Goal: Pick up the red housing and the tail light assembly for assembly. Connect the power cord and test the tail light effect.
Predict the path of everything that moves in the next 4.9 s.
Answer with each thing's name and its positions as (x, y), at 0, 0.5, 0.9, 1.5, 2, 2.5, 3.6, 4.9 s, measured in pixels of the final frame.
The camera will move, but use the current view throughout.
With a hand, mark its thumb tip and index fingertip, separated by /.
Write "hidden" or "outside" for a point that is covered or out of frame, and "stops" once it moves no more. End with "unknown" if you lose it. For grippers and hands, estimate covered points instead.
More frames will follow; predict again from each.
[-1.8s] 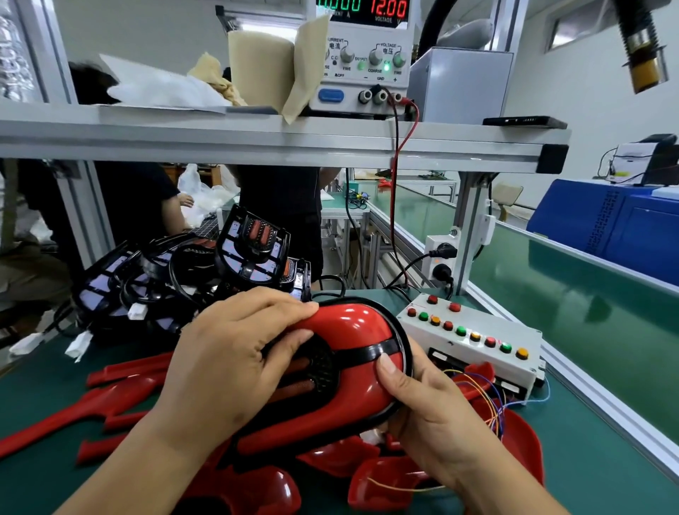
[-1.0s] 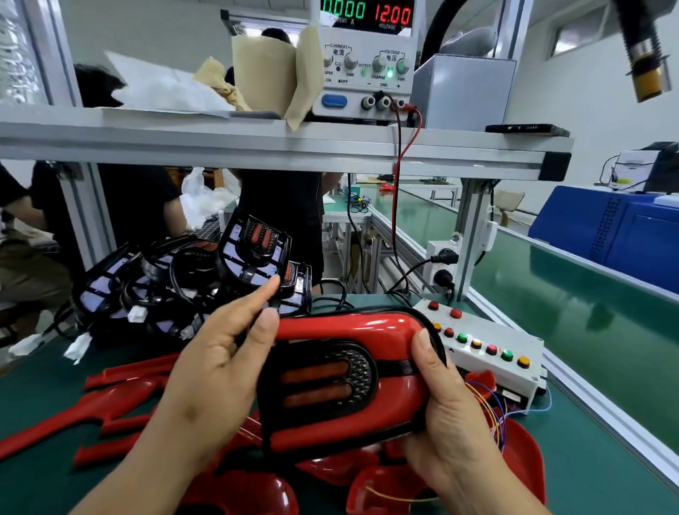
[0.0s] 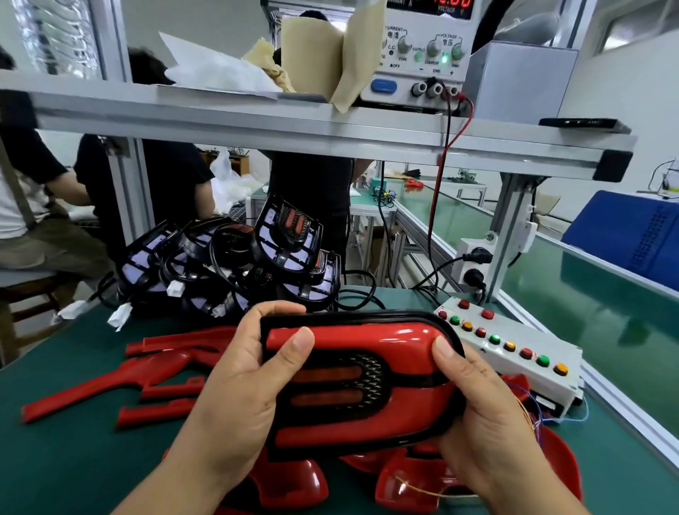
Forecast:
tail light with red cover: (359, 382) (356, 390) (354, 384) (406, 314) (409, 312) (370, 348) (324, 509) (336, 511)
white test connector with colored wires: hidden hidden hidden (400, 437) (400, 437) hidden hidden (419, 354)
long red housing piece: hidden hidden hidden (212, 443) (212, 443) (183, 449) (212, 454) (212, 454)
left hand: (310, 342)/(314, 312) (311, 340)/(312, 320) (304, 338)/(311, 316) (231, 289)/(244, 272) outside/(359, 479) (362, 505)/(379, 380) (261, 453)/(247, 379) (380, 355)/(381, 343)
right hand: (432, 351)/(398, 332) (417, 351)/(400, 338) (420, 344)/(394, 338) (480, 315)/(453, 315) (488, 316)/(452, 308) (440, 333)/(409, 335) (415, 394)/(407, 372) (433, 352)/(436, 367)

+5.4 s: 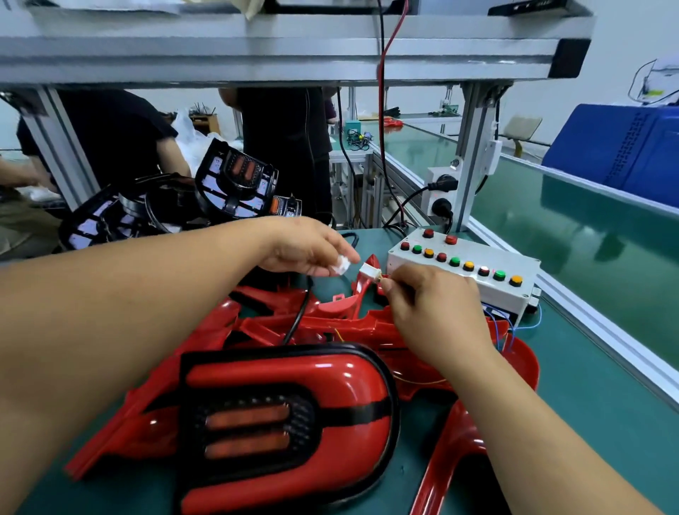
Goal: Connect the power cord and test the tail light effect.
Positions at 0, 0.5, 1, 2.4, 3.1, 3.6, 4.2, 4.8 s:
tail light with red cover: (284, 427) (284, 427) (284, 427) (284, 427) (261, 413) (257, 390) (257, 386) (262, 382)
white test connector with colored wires: (370, 272) (353, 264) (354, 262) (362, 277) (355, 291) stops
left hand: (338, 266)/(358, 262) (337, 230)/(349, 229) (349, 225)/(331, 254) (283, 234)/(300, 228) (190, 314)/(227, 344) (181, 311)/(217, 344) (184, 307)/(172, 365) (176, 309)/(215, 347)
right hand: (383, 274)/(389, 291) (366, 270)/(363, 280) (367, 270)/(365, 281) (373, 277)/(370, 286) (361, 272)/(392, 260) (353, 268)/(395, 243) (351, 272)/(383, 243) (352, 273)/(373, 234)

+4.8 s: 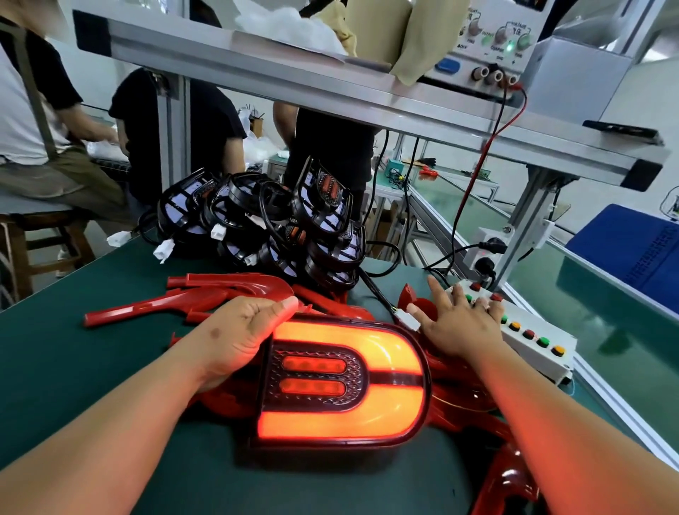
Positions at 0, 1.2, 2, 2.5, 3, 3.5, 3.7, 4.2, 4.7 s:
left hand: (301, 298)/(300, 339) (299, 296)/(312, 334) (303, 295)/(311, 335) (299, 296)/(307, 341) (299, 297)/(314, 318) (301, 298)/(314, 337) (299, 298)/(313, 337) (302, 298)/(315, 327) (301, 294)/(315, 325)
right hand: (409, 305)/(431, 274) (410, 304)/(424, 284) (413, 300)/(433, 276) (412, 304)/(426, 283) (430, 292)/(448, 272) (480, 326)/(533, 330) (479, 326)/(534, 329) (482, 326)/(538, 323) (477, 328)/(527, 315)

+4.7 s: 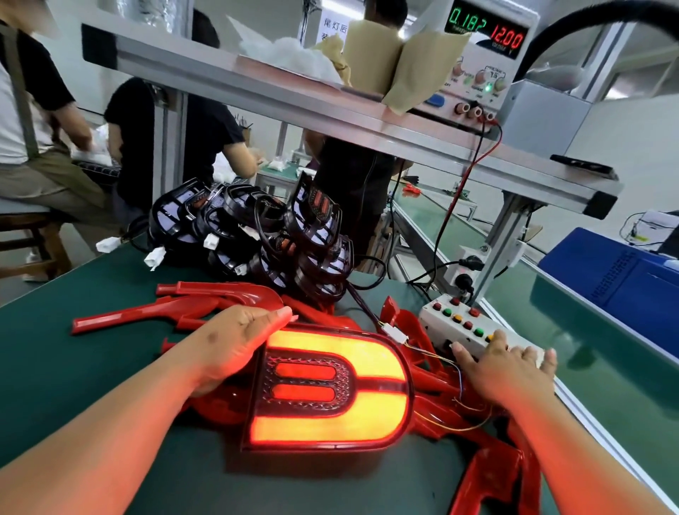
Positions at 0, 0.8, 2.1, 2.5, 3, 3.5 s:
tail light with red cover: (329, 388) (330, 387) (331, 407) stops
white test connector with colored wires: (398, 336) (398, 336) (401, 314) (412, 307) (416, 312) hidden
left hand: (295, 304)/(306, 335) (295, 308)/(304, 346) (351, 292)/(358, 279) (418, 303)/(401, 307) (395, 301)/(377, 304) (376, 272)/(379, 276)
right hand: (456, 340)/(502, 328) (430, 327)/(451, 313) (393, 317)/(395, 310) (404, 307)/(415, 307) (395, 325)/(413, 292) (347, 382)/(345, 362)

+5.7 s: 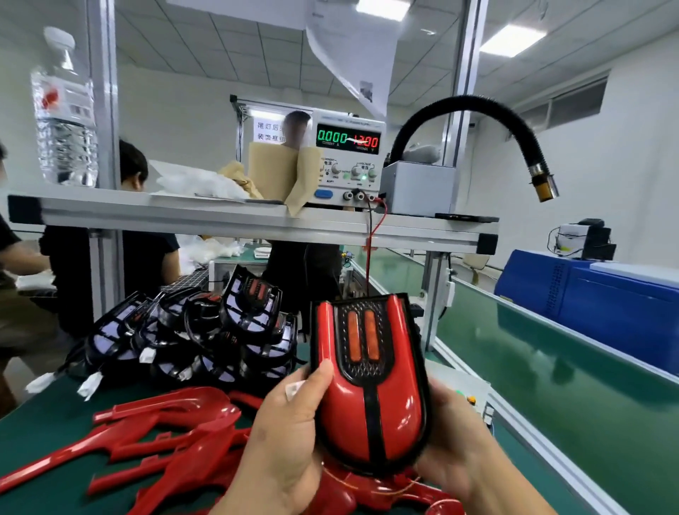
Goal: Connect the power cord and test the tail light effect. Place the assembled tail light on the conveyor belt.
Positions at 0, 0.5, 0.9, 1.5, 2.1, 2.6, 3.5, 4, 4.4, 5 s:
tail light with red cover: (369, 382) (592, 344) (620, 364) (566, 340) outside hidden hidden hidden hidden hidden
left hand: (335, 368)/(355, 364) (536, 313)/(554, 321) (583, 350)/(603, 352) (548, 336)/(535, 312) (638, 358)/(665, 351) unknown
right hand: (407, 370)/(366, 391) (654, 361)/(625, 350) (678, 362)/(652, 370) (608, 366)/(598, 362) outside unknown

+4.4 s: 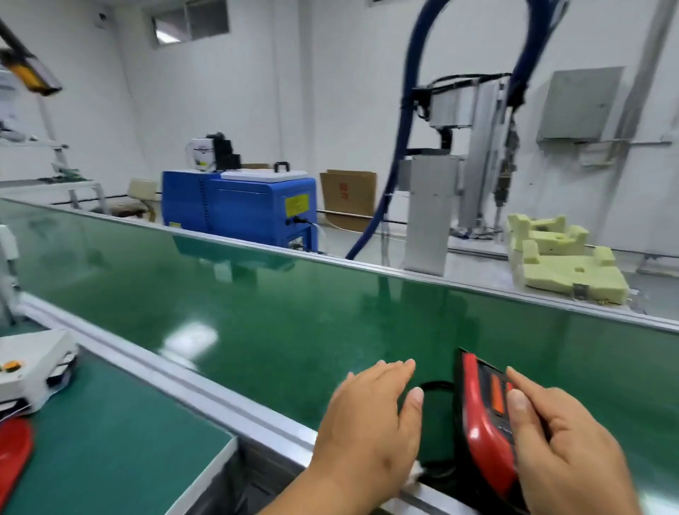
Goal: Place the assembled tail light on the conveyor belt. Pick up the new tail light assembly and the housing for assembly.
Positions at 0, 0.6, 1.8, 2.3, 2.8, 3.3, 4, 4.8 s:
left hand: (418, 381)/(416, 343) outside outside outside outside outside unknown
right hand: (508, 396)/(495, 365) outside outside outside outside outside outside outside

